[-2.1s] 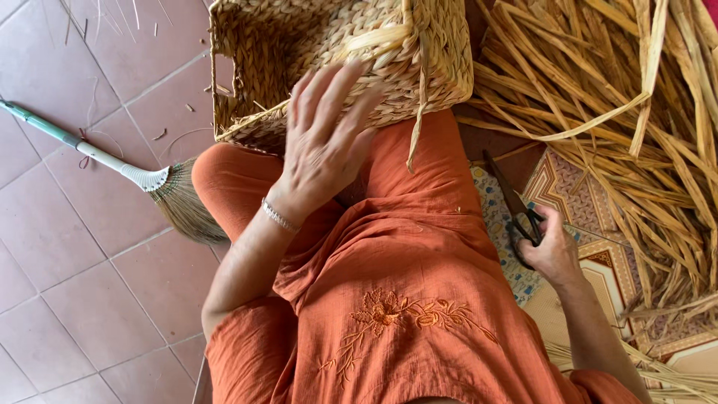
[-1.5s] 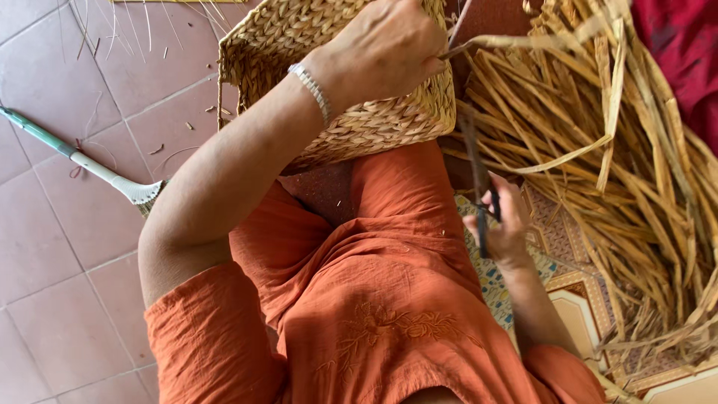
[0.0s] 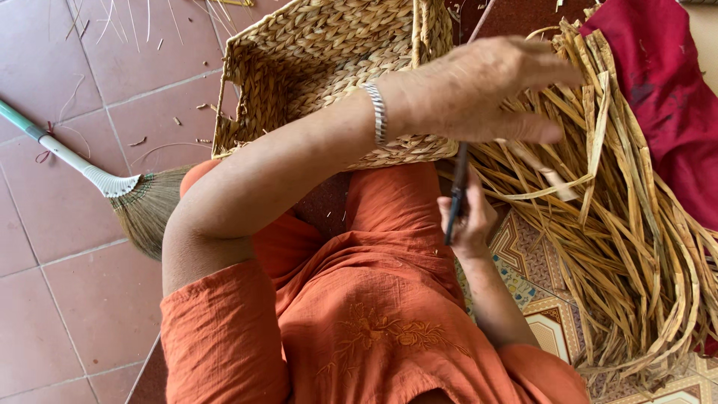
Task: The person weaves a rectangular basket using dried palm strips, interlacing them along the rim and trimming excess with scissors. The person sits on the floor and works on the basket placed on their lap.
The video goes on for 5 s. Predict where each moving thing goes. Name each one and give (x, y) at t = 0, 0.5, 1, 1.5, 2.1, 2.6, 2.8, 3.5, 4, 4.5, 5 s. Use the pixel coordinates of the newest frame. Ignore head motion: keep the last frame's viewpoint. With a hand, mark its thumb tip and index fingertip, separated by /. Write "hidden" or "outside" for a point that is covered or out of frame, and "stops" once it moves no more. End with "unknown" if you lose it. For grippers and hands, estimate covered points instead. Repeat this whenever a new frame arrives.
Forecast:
rectangular woven basket: (334, 74) (334, 74) (334, 74) (307, 89) (306, 90) (313, 87) (315, 87) (316, 88) (324, 96) (315, 98) (312, 97)
black-handled scissors: (459, 193) (484, 262) (476, 275) hidden hidden hidden hidden (485, 257) (501, 275) (508, 270) (525, 289)
long flat dried palm strip: hidden (380, 89) (321, 64) (341, 17) (386, 18) (386, 18) (380, 13) (448, 198) (441, 190) stops
left hand: (545, 104)/(556, 68) (366, 96)/(370, 73) (229, 27)/(227, 20) (373, 80)/(383, 65) (420, 116)/(421, 105) (423, 124)/(424, 111) (419, 132)/(422, 119) (410, 133)/(416, 117) (425, 93)/(439, 88) (434, 93)/(427, 97) (429, 78)/(437, 82)
right hand: (444, 198)/(462, 170) (480, 282)/(501, 258) (477, 193)/(496, 178) (413, 123)/(448, 100) (420, 141)/(457, 124) (416, 139)/(438, 133) (412, 138)/(425, 134) (495, 294)/(482, 293) (500, 259)/(505, 252) (509, 294)/(516, 280) (523, 302)/(547, 280)

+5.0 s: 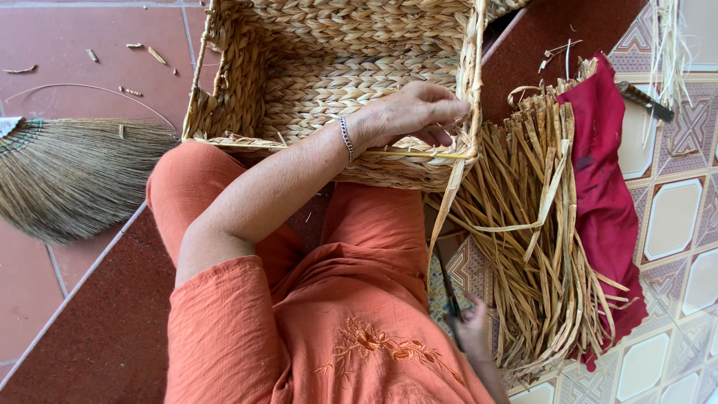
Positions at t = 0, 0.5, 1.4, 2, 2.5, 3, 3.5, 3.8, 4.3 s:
rectangular woven basket: (337, 83) (339, 87) (339, 91) (340, 92) (330, 95) (328, 96) (332, 94) stops
black-handled scissors: (451, 301) (589, 217) (512, 148) (550, 126) (569, 160) (517, 152) (536, 133) (496, 129) (473, 120)
left hand: (460, 110)/(459, 114) (466, 110)/(458, 121) (466, 117)/(458, 121) (440, 100)/(445, 93) (455, 130)/(448, 131) (454, 127)/(444, 127) (453, 130)/(451, 130) (461, 121)/(460, 125) (462, 110)/(456, 118)
right hand: (448, 312)/(466, 295) (574, 270)/(614, 214) (555, 158)/(545, 128) (578, 175)/(588, 117) (588, 215)/(590, 134) (543, 198)/(566, 142) (574, 172)/(569, 105) (539, 127)/(550, 111) (516, 133)/(532, 131)

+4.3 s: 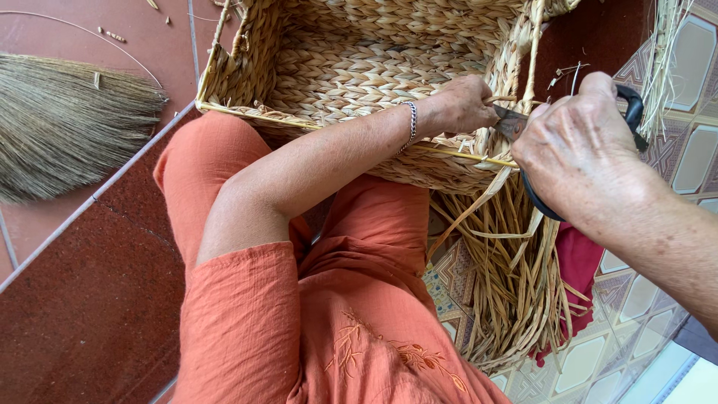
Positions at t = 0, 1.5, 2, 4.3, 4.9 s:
rectangular woven basket: (368, 74) (389, 71) (372, 62) (358, 85) (354, 82)
black-handled scissors: (522, 129) (556, 192) (485, 215) (544, 228) (544, 228)
long flat dried palm strip: (468, 210) (468, 210) (468, 210) hidden (483, 16)
left hand: (491, 115)/(482, 122) (364, 19)/(349, 10) (367, 116)/(346, 111) unknown
right hand: (559, 149)/(576, 149) (550, 213)/(573, 200) (475, 231)/(493, 222) (478, 102)/(496, 80) (479, 106)/(505, 103)

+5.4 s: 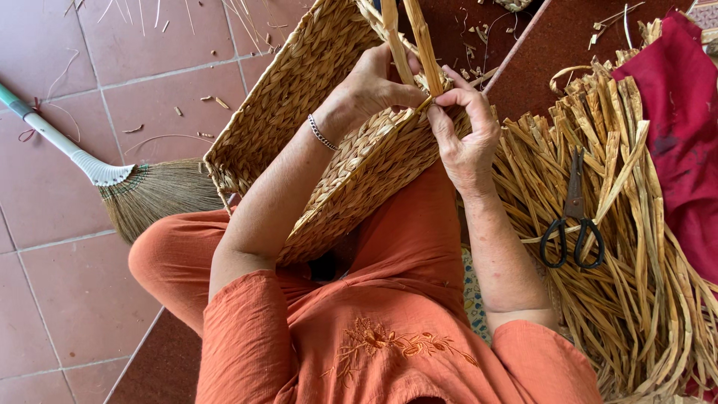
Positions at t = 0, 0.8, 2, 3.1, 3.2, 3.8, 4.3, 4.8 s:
long flat dried palm strip: (415, 25) (402, 26) (441, 134) (330, 52) (321, 41) (322, 52) (334, 72) (363, 50)
left hand: (421, 94)/(413, 71) (419, 88)/(421, 91) (415, 105)/(414, 93) (295, 22)/(299, 30) (276, 17)/(264, 11) (278, 18)/(292, 41) (401, 101)/(397, 85) (409, 103)/(412, 83)
right hand: (432, 107)/(440, 101) (439, 117)/(444, 116) (442, 138)/(436, 147) (428, 100)/(447, 50) (430, 103)/(450, 50) (428, 113)/(453, 56) (417, 119)/(455, 61) (420, 119)/(433, 111)

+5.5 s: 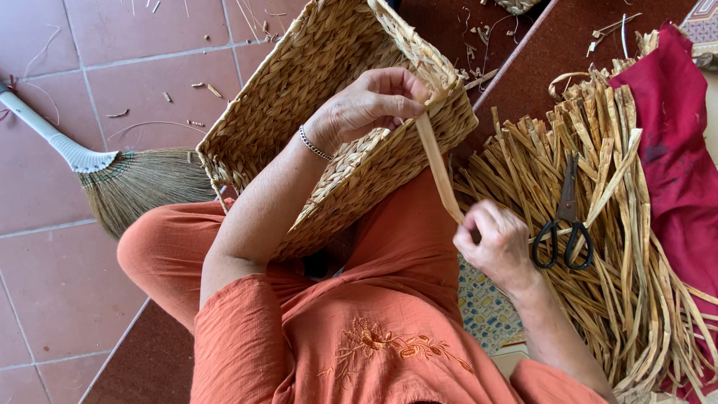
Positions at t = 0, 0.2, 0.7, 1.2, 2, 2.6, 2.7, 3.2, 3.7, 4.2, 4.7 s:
long flat dried palm strip: (438, 168) (446, 181) (438, 175) (422, 198) (346, 54) (340, 57) (333, 49) (364, 84) (369, 99) (418, 117) (438, 175)
left hand: (416, 108)/(418, 95) (417, 110)/(421, 96) (420, 111)/(416, 106) (415, 119)/(410, 111) (342, 39)/(347, 43) (294, 16)/(284, 9) (302, 18)/(307, 30) (403, 117)/(404, 95) (404, 110)/(407, 97) (405, 119)/(416, 94) (410, 118)/(410, 110)
right hand: (469, 222)/(474, 227) (480, 249)/(482, 250) (437, 158)/(433, 157) (420, 173)/(427, 186) (427, 116)/(458, 57) (430, 120)/(463, 60) (430, 119)/(465, 58) (422, 123)/(465, 69) (420, 129)/(443, 118) (457, 149)/(464, 156) (468, 235)/(468, 234)

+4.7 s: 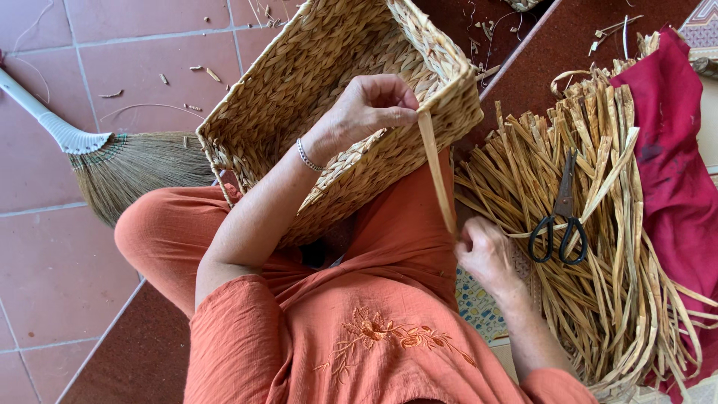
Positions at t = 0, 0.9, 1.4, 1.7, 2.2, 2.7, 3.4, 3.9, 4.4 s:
long flat dried palm strip: (436, 174) (423, 186) (335, 67) (343, 60) (344, 53) (373, 70) (386, 91) (413, 181) (409, 185)
left hand: (412, 115)/(412, 107) (410, 142)/(419, 107) (348, 71)/(358, 68) (299, 19)/(271, 3) (331, 55)/(349, 73) (399, 111)/(399, 96) (403, 100)/(410, 102) (403, 120)/(402, 109) (407, 117)/(399, 116)
right hand: (463, 234)/(463, 233) (407, 167)/(424, 179) (426, 110)/(486, 48) (421, 119)/(486, 61) (420, 119)/(486, 68) (411, 123)/(484, 72) (410, 129)/(424, 135) (429, 245)/(432, 245) (407, 165)/(412, 171)

